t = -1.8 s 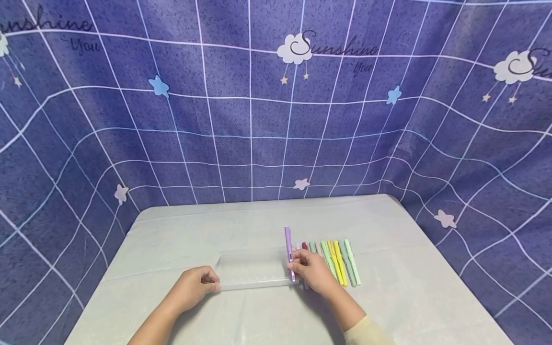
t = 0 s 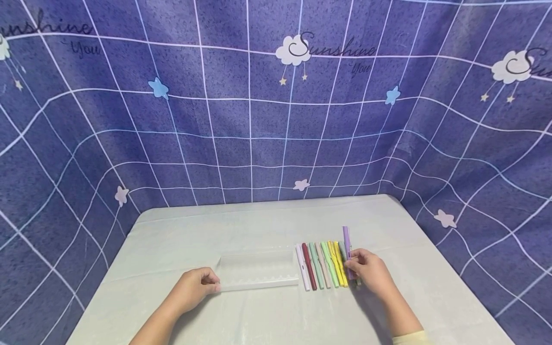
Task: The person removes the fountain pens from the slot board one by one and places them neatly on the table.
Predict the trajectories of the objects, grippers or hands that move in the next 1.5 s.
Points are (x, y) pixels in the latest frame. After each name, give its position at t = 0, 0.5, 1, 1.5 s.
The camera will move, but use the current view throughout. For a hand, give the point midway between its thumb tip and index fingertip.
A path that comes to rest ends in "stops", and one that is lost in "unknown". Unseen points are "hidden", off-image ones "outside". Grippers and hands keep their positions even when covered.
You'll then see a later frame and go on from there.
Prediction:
purple fountain pen: (349, 252) (361, 254) (359, 260) (360, 261)
right hand: (342, 260) (356, 263) (356, 267) (355, 268)

